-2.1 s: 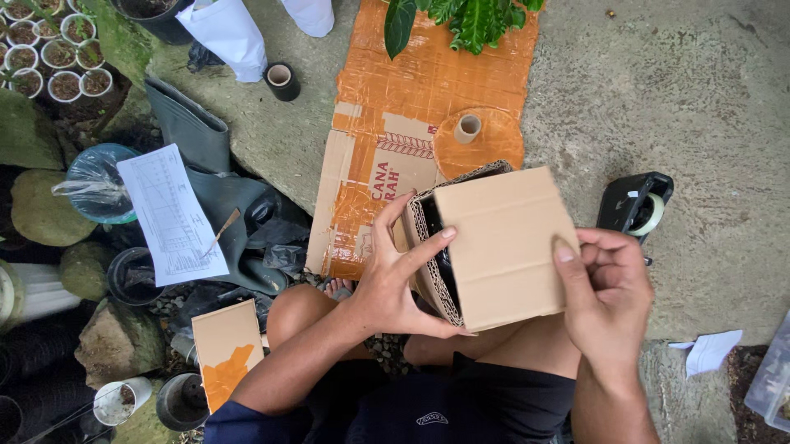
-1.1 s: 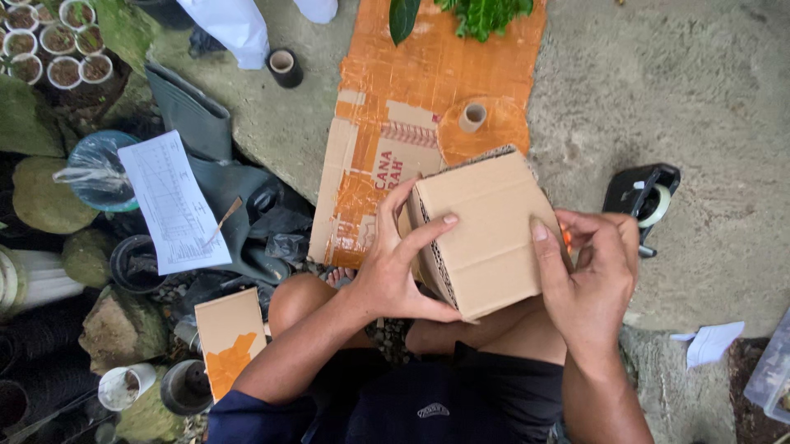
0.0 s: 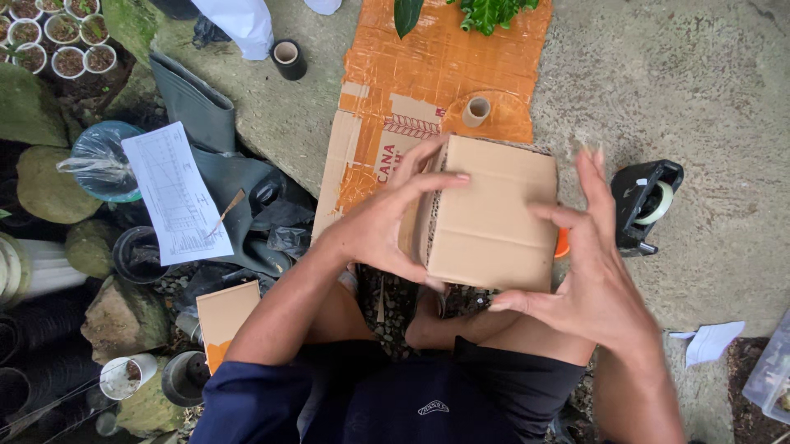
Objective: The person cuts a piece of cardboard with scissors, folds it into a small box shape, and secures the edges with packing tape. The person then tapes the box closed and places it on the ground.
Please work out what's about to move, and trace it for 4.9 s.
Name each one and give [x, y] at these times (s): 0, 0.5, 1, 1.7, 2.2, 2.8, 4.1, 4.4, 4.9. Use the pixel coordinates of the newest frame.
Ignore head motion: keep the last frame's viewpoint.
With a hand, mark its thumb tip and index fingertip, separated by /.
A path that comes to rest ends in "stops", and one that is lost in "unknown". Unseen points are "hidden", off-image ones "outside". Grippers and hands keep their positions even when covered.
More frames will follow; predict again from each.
square cardboard piece: [494, 215] [492, 215] [488, 213] [487, 225] [471, 203] [474, 218] [456, 249] [461, 261] [465, 269]
tall corrugated cardboard box: [481, 215] [480, 218] [479, 219] [481, 227] [454, 220] hidden [455, 250] [461, 256] [465, 263]
yellow-handled scissors: hidden hidden hidden hidden [502, 272] [502, 272] [502, 244] [529, 302] [500, 321]
left hand: [433, 292]/[461, 181] [454, 293]/[462, 177] [450, 283]/[456, 182] [437, 257]/[440, 226] [409, 179]/[436, 166] [492, 291]/[462, 164] [440, 332]/[460, 204] [449, 345]/[464, 221] [447, 347]/[468, 228]
right hand: [495, 305]/[540, 203] [492, 305]/[494, 184] [486, 306]/[490, 189] [496, 250]/[496, 192] [494, 226]/[506, 182] [474, 253]/[487, 211] [501, 260]/[513, 262] [513, 345]/[521, 302] [481, 353]/[513, 329]

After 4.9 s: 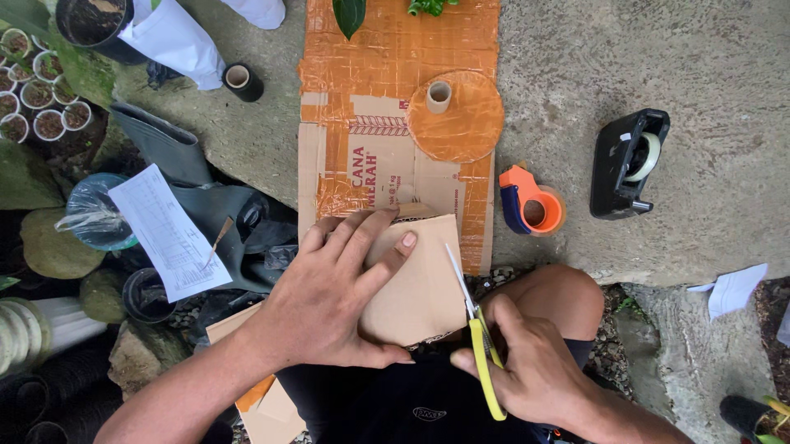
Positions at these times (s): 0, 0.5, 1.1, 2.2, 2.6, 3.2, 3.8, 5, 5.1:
square cardboard piece: [412, 281] [410, 285] [403, 288] [409, 266] [401, 243] [405, 240] [409, 169] [406, 166] [408, 177]
tall corrugated cardboard box: [412, 274] [408, 278] [398, 279] [402, 268] [404, 248] [403, 245] [406, 178] [403, 176] [404, 186]
yellow-handled scissors: [475, 321] [481, 315] [485, 305] [481, 219] [476, 200] [481, 202] [477, 130] [465, 119] [455, 120]
left hand: [408, 364]/[407, 238] [406, 369]/[407, 245] [405, 371]/[404, 245] [410, 343]/[407, 217] [379, 363]/[388, 215] [382, 319]/[367, 230] [393, 244]/[372, 160] [408, 247]/[366, 164] [423, 256]/[369, 182]
right hand: [457, 358]/[489, 328] [461, 355]/[489, 322] [468, 343]/[493, 318] [450, 244]/[487, 197] [445, 211]/[482, 180] [450, 207]/[485, 181] [448, 132]/[484, 118] [442, 119]/[467, 108] [438, 122]/[459, 108]

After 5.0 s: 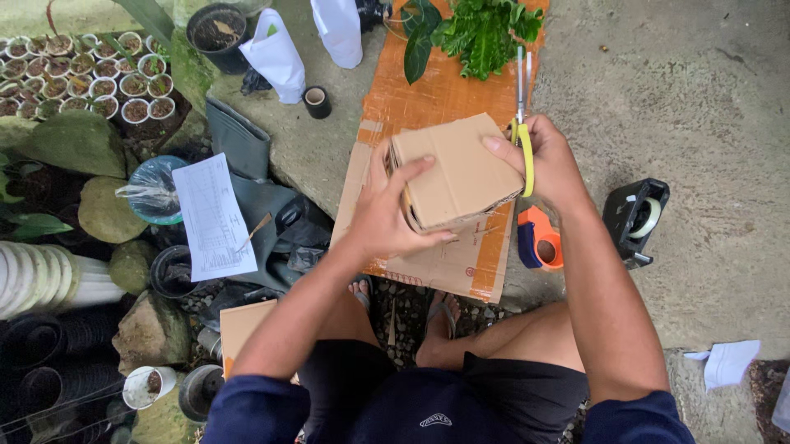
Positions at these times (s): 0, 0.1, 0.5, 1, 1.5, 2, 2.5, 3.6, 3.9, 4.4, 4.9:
square cardboard piece: [457, 170] [456, 179] [459, 190] [456, 189] [460, 190] stops
tall corrugated cardboard box: [451, 180] [450, 189] [454, 200] stops
yellow-handled scissors: [521, 125] [513, 125] [501, 121] [517, 112] [595, 182] [508, 235] [507, 242] stops
orange and blue packing tape dispenser: [539, 241] [539, 241] [539, 241] [539, 241] [539, 241] [539, 241] [553, 227] [515, 327] [483, 336] [463, 350] [463, 350]
left hand: [445, 239]/[428, 160] [457, 248]/[429, 172] [477, 256]/[432, 188] [481, 271]/[429, 186] [479, 280]/[405, 190] [476, 281]/[393, 193] [464, 291]/[389, 200] [422, 333]/[422, 326] [405, 334]/[411, 300] [430, 337]/[428, 331] [433, 325]/[425, 321]
right hand: [490, 142]/[510, 139] [486, 143]/[503, 138] [479, 148]/[490, 136] [496, 128]/[501, 127] [568, 187]/[575, 196] [502, 250]/[517, 245] [529, 246]/[553, 239] [496, 380]/[526, 341] [477, 387]/[505, 352] [467, 393]/[488, 358] [468, 397]/[493, 357]

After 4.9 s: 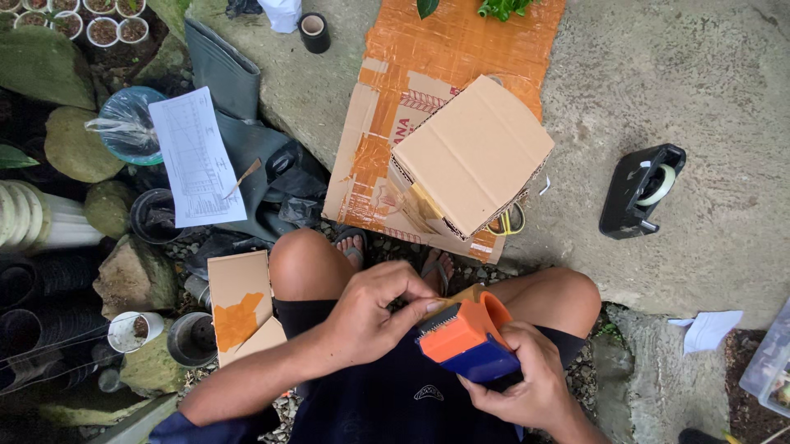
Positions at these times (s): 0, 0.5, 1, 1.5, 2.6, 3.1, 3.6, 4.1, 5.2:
orange and blue packing tape dispenser: [469, 337] [534, 343] [588, 306] [579, 287] [527, 255] [533, 257] [548, 246] [544, 259] [550, 271]
left hand: [436, 305]/[428, 301] [428, 175]/[414, 180] [434, 85]/[416, 94] [418, 92]/[402, 102] [413, 130]/[399, 125] [535, 177]/[540, 97] [529, 215]/[533, 105] [523, 217]/[531, 103] [518, 221]/[531, 106]
right hand: [465, 373]/[494, 337] [519, 374]/[559, 343] [564, 349]/[607, 313] [564, 333]/[594, 299] [509, 294]/[537, 270] [509, 288]/[542, 251] [522, 291]/[563, 233] [518, 305]/[567, 248] [526, 317]/[570, 252]

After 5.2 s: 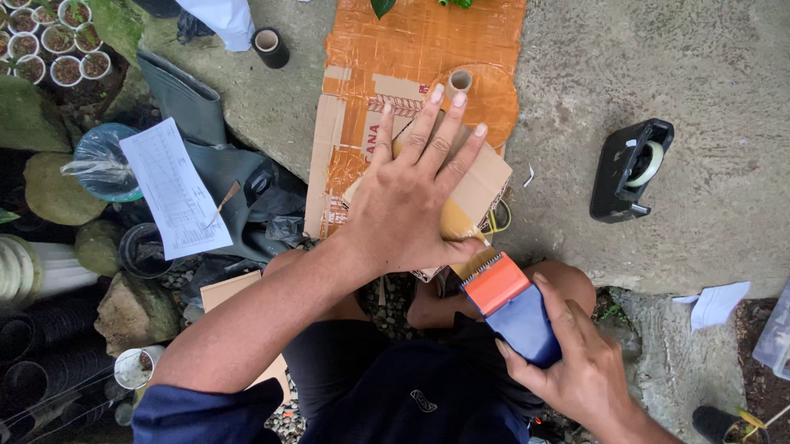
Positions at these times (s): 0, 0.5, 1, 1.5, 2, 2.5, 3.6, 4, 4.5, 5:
orange and blue packing tape dispenser: [513, 310] [526, 306] [524, 317] [510, 280] [524, 276] [514, 272] [493, 318] [473, 342] [466, 353] [496, 340]
left hand: [483, 250]/[480, 129] [481, 248]/[479, 129] [485, 252]/[480, 129] [476, 244]/[480, 128] [499, 257]/[479, 115] [418, 180]/[378, 100] [372, 258]/[359, 205] [434, 335]/[428, 320] [413, 309]/[406, 299] [347, 155]/[335, 164]
right hand: [506, 344]/[543, 273] [519, 342]/[547, 265] [516, 350]/[551, 276] [505, 306]/[504, 257] [525, 300]/[542, 252] [512, 322]/[557, 261] [479, 352]/[527, 306] [461, 375]/[509, 323] [458, 381]/[503, 329] [482, 378]/[531, 308]

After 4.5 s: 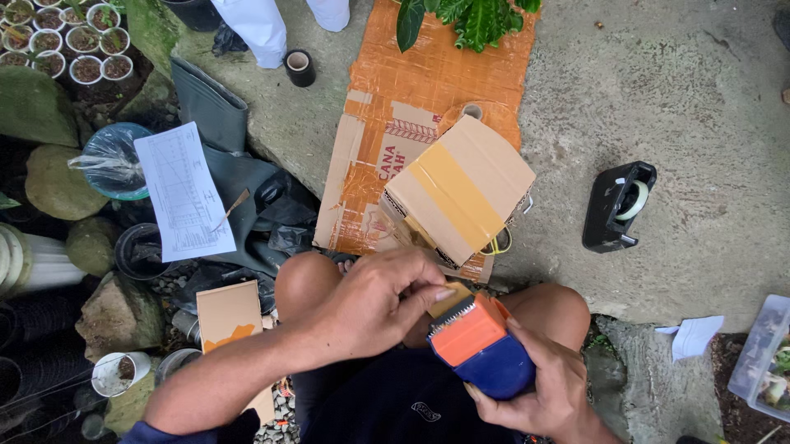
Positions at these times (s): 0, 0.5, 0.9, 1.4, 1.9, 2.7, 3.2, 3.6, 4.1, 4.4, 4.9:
orange and blue packing tape dispenser: [483, 347] [510, 336] [516, 324] [506, 319] [503, 313] [511, 333] [502, 305] [499, 303] [512, 302] [622, 311] [510, 272]
left hand: [443, 295]/[437, 285] [393, 155]/[379, 163] [396, 148]/[381, 158] [391, 175]/[387, 182] [380, 163]/[370, 144] [502, 238]/[501, 124] [498, 230]/[488, 118] [479, 264]/[455, 168] [468, 274]/[462, 173] [447, 263]/[412, 150] [429, 193]/[443, 162]
right hand: [474, 375]/[520, 323] [496, 372]/[544, 305] [507, 364]/[546, 294] [502, 353]/[527, 292] [500, 352]/[524, 292] [506, 371]/[541, 305] [496, 344]/[516, 284] [492, 339]/[513, 280] [514, 322]/[529, 287] [657, 350]/[653, 281] [495, 322]/[554, 267]

